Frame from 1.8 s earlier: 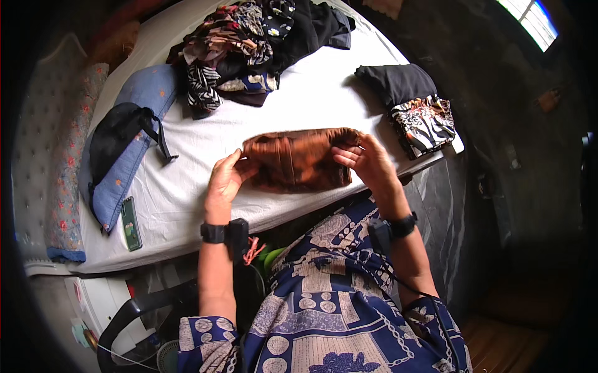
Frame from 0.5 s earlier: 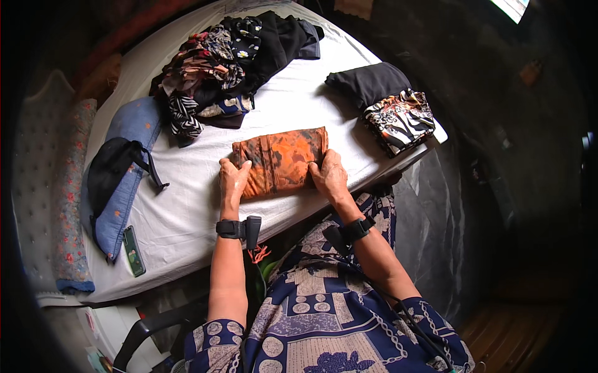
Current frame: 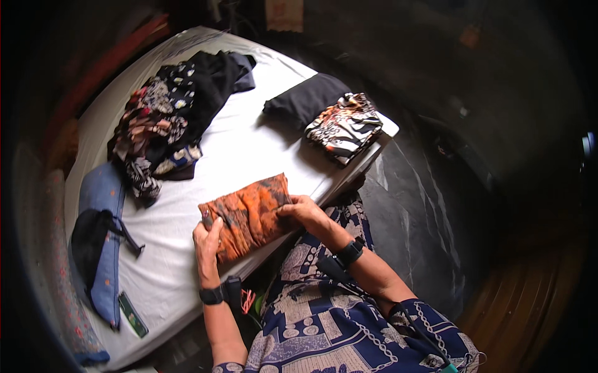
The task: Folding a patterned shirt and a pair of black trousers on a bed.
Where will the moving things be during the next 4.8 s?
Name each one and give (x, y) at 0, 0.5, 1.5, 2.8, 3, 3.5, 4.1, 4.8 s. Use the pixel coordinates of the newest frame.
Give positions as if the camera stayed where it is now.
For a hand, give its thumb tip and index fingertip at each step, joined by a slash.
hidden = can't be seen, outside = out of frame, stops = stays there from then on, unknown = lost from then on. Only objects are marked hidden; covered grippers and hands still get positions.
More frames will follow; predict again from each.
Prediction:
orange patterned shirt: (248, 216) (345, 150) (350, 126) stops
black trousers: (211, 86) (211, 86) (211, 86) (211, 86) (211, 86) (218, 84) (221, 105) (229, 170)
left hand: (221, 220)/(221, 226) (320, 160)/(315, 156) (342, 136)/(332, 113) (246, 187)/(244, 186) (233, 189)/(231, 191) (210, 131)/(205, 124) (236, 153)/(215, 143) (222, 217)/(208, 206)
right hand: (282, 209)/(278, 205) (379, 131)/(377, 124) (343, 110)/(348, 95) (266, 179)/(266, 177) (261, 187)/(266, 186) (265, 190)/(268, 188) (266, 187)/(270, 185) (268, 182)/(276, 175)

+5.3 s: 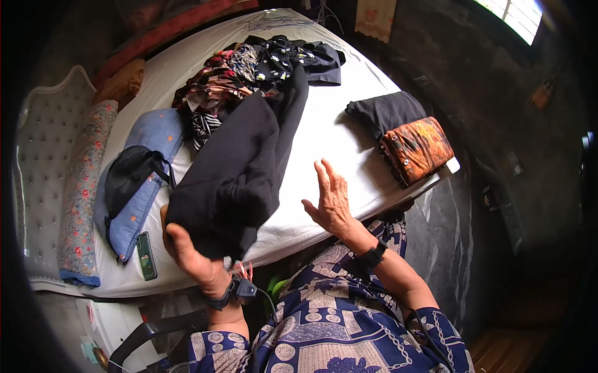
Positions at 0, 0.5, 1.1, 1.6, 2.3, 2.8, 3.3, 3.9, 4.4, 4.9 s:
black trousers: (238, 173) (235, 210) (316, 206) (300, 204) (290, 204) (281, 224) (278, 221) (234, 199) (221, 199) (222, 187)
left hand: (163, 226)/(181, 203) (161, 274)/(172, 237) (253, 194)/(253, 188) (315, 197)/(306, 187) (293, 241)/(294, 234) (291, 276)/(295, 271) (235, 234)/(237, 226) (215, 240)/(217, 234) (251, 257)/(249, 252) (252, 250)/(248, 243)
right hand: (307, 200)/(320, 163) (285, 169)/(275, 179) (368, 204)/(364, 192) (331, 253)/(333, 238) (311, 253)/(311, 242) (333, 208)/(314, 197) (331, 204)/(318, 192) (309, 196)/(306, 193) (282, 171)/(276, 163) (324, 171)/(327, 150)

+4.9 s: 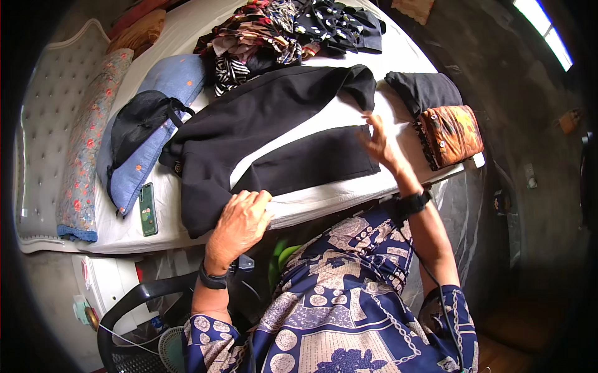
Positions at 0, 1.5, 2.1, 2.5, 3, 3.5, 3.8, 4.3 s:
black trousers: (248, 135) (267, 153) (264, 180) (254, 192) (254, 197) (266, 197) (267, 179) (270, 165)
left hand: (271, 211)/(267, 203) (221, 172)/(223, 162) (179, 139)/(178, 130) (219, 162)/(214, 160) (268, 238)/(268, 231) (261, 205)/(270, 196) (300, 201)/(307, 182) (323, 193)/(329, 176)
right hand: (356, 136)/(363, 114) (337, 131)/(329, 124) (358, 91)/(363, 88) (374, 127)/(378, 113) (348, 171)/(342, 164) (411, 240)/(410, 228) (396, 229)/(395, 218) (372, 186)/(374, 176)

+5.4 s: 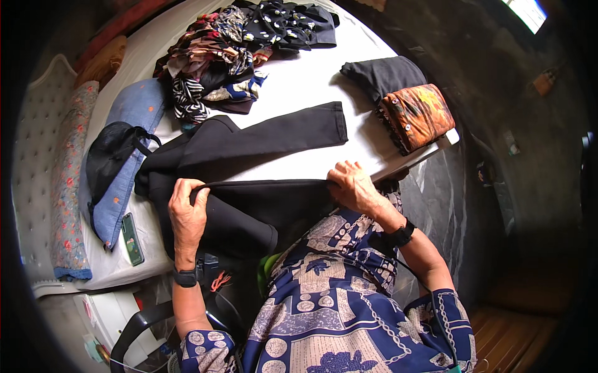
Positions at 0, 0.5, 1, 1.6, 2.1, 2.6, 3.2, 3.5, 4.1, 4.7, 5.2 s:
black trousers: (243, 186) (245, 180) (239, 181) (248, 180) (269, 184) (271, 191) (244, 182) (255, 185) (264, 179) (253, 198) (244, 198)
left hand: (207, 189)/(202, 186) (226, 202)/(219, 197) (223, 198)/(221, 193) (219, 165)/(220, 159) (245, 190)/(236, 186) (245, 197)/(243, 190) (295, 247)/(299, 240) (287, 208)/(286, 203) (285, 195)/(287, 190) (283, 182)/(279, 178) (253, 201)/(251, 198)
right hand: (333, 187)/(333, 179) (336, 155)/(333, 145) (339, 156)/(333, 144) (375, 147)/(374, 138) (403, 126)/(419, 105) (422, 135)/(423, 122) (439, 130)/(440, 120) (443, 128)/(445, 118) (451, 131)/(454, 121) (388, 132)/(391, 119) (313, 179)/(323, 178)

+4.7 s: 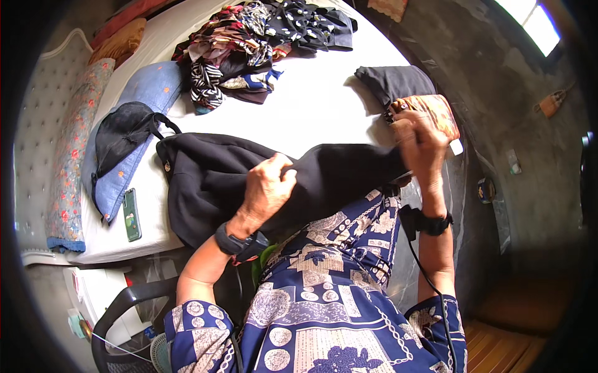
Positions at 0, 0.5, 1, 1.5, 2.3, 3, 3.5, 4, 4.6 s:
black trousers: (262, 182) (252, 182) (265, 174) (291, 184) (352, 164) (367, 127) (284, 83) (255, 157) (247, 163)
left hand: (292, 170)/(288, 165) (260, 186)/(259, 183) (273, 199)/(281, 191) (242, 178)/(248, 173) (243, 155)/(242, 135) (266, 190)/(264, 180) (185, 147)/(187, 123) (192, 195)/(197, 184) (174, 200)/(170, 209)
right hand: (396, 131)/(400, 120) (321, 170)/(330, 170) (337, 165)/(341, 154) (389, 137)/(395, 129) (524, 68)/(531, 58) unknown

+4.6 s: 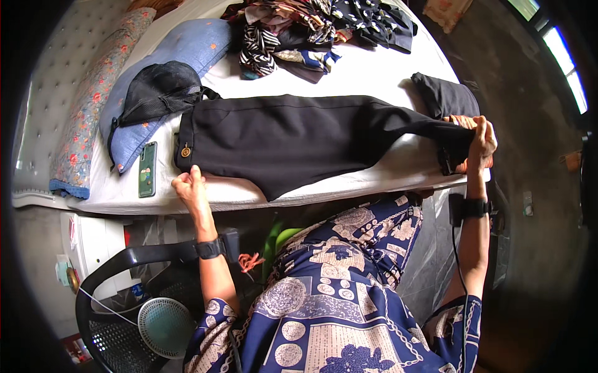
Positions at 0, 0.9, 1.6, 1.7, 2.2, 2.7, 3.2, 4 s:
black trousers: (294, 140) (304, 143) (276, 141) (271, 142) (269, 143) stops
left hand: (201, 161)/(193, 169) (402, 154)/(401, 116) (246, 127)/(241, 138) (241, 140)/(234, 147) (249, 149)/(245, 149) (242, 146)/(245, 142) (232, 131)/(227, 125) (223, 126)/(214, 125)
right hand: (485, 121)/(479, 122) (462, 106)/(448, 111) (347, 169)/(364, 149) (342, 171)/(359, 149) (347, 111)/(345, 97) (359, 111)/(365, 102) (315, 162)/(324, 132) (337, 145)/(349, 139)

